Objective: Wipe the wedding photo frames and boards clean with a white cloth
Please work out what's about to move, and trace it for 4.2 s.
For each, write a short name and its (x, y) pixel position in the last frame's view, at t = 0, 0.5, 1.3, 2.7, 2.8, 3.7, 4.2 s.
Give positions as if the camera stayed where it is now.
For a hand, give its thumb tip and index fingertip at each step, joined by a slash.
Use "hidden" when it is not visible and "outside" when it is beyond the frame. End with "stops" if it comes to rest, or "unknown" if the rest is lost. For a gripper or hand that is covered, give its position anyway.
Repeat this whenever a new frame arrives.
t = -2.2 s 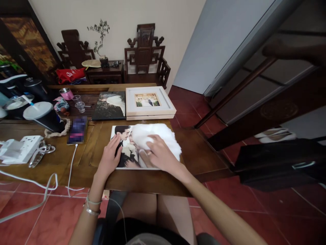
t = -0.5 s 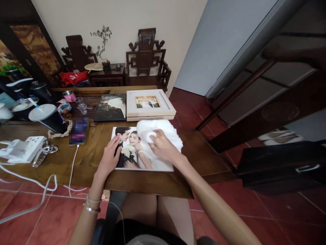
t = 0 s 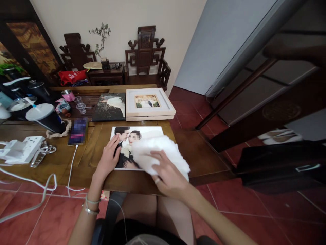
white fluffy cloth: (160, 157) (157, 135) (159, 132) (153, 157) (152, 144) (165, 150) (134, 155)
left hand: (121, 147)/(122, 137) (121, 147)/(122, 137) (121, 144)/(123, 135) (121, 145)/(122, 135) (121, 145)/(122, 135) (120, 144)/(122, 135) (110, 141)/(115, 132)
right hand: (156, 172)/(152, 176) (147, 148)/(143, 147) (151, 138)/(148, 139) (145, 173)/(139, 173) (143, 155)/(137, 154) (157, 159)/(153, 162) (124, 181)/(119, 177)

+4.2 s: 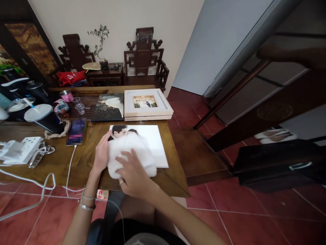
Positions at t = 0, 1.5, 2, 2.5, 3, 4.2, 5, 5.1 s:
white fluffy cloth: (132, 154) (155, 157) (153, 128) (157, 150) (153, 135) (157, 150) (154, 145) (157, 160)
left hand: (108, 141)/(114, 132) (119, 146)/(122, 137) (120, 146)/(122, 137) (119, 145)/(122, 137) (120, 146)/(122, 137) (119, 145)/(121, 136) stops
right hand: (122, 180)/(118, 177) (146, 177)/(140, 176) (144, 128)/(144, 133) (150, 172)/(145, 173) (145, 146)/(142, 146) (157, 170)/(146, 170) (151, 164)/(142, 164) (155, 181)/(145, 181)

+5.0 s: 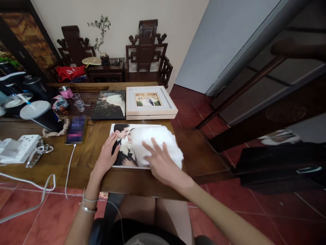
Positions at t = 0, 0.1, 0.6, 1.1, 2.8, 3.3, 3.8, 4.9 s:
white fluffy cloth: (157, 146) (160, 162) (149, 130) (150, 168) (154, 167) (130, 130) (158, 131) (158, 152)
right hand: (153, 166)/(143, 165) (158, 184)/(146, 184) (143, 144)/(135, 141) (143, 189)/(134, 186) (156, 192)/(144, 192) (127, 140)/(119, 140) (158, 143)/(150, 141) (160, 177)/(150, 177)

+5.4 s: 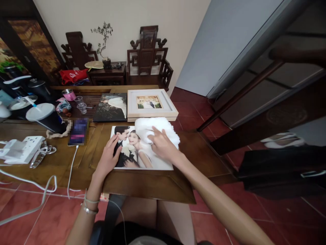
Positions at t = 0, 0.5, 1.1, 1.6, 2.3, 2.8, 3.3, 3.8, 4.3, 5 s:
white fluffy cloth: (157, 133) (160, 160) (160, 145) (159, 140) (160, 146) (163, 157) (157, 134) (163, 158) (149, 132) (148, 160)
right hand: (157, 145)/(147, 143) (164, 183)/(152, 184) (160, 166)/(150, 166) (161, 156)/(151, 157) (160, 163)/(150, 164) (163, 182)/(153, 182) (157, 141)/(149, 143) (166, 183)/(154, 183) (144, 142)/(138, 143) (144, 176)/(134, 175)

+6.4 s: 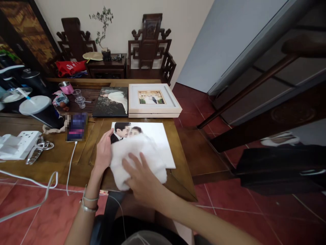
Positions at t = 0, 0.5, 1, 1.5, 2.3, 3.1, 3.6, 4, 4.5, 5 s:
white fluffy cloth: (138, 161) (150, 131) (157, 129) (164, 156) (162, 156) (166, 172) (161, 128) (167, 170) (157, 137) hidden
left hand: (108, 137)/(115, 129) (123, 145)/(122, 133) (122, 144)/(122, 133) (122, 143)/(123, 133) (121, 143)/(122, 131) stops
right hand: (132, 188)/(127, 188) (142, 139)/(135, 141) (154, 139)/(146, 138) (168, 177)/(156, 178) (161, 176)/(148, 176) (173, 198)/(157, 198) (162, 139)/(155, 140) (173, 193)/(158, 193) (149, 153)/(142, 151) unknown

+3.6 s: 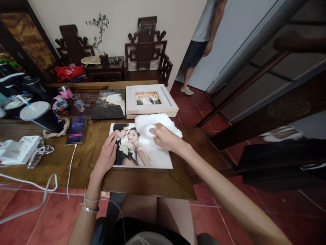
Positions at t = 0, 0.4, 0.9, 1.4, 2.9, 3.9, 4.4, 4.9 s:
white fluffy cloth: (157, 128) (165, 170) (154, 137) hidden (154, 167) (153, 138) (145, 127) (158, 158)
right hand: (159, 139)/(152, 140) (171, 191)/(156, 192) (147, 153)/(140, 152) unknown

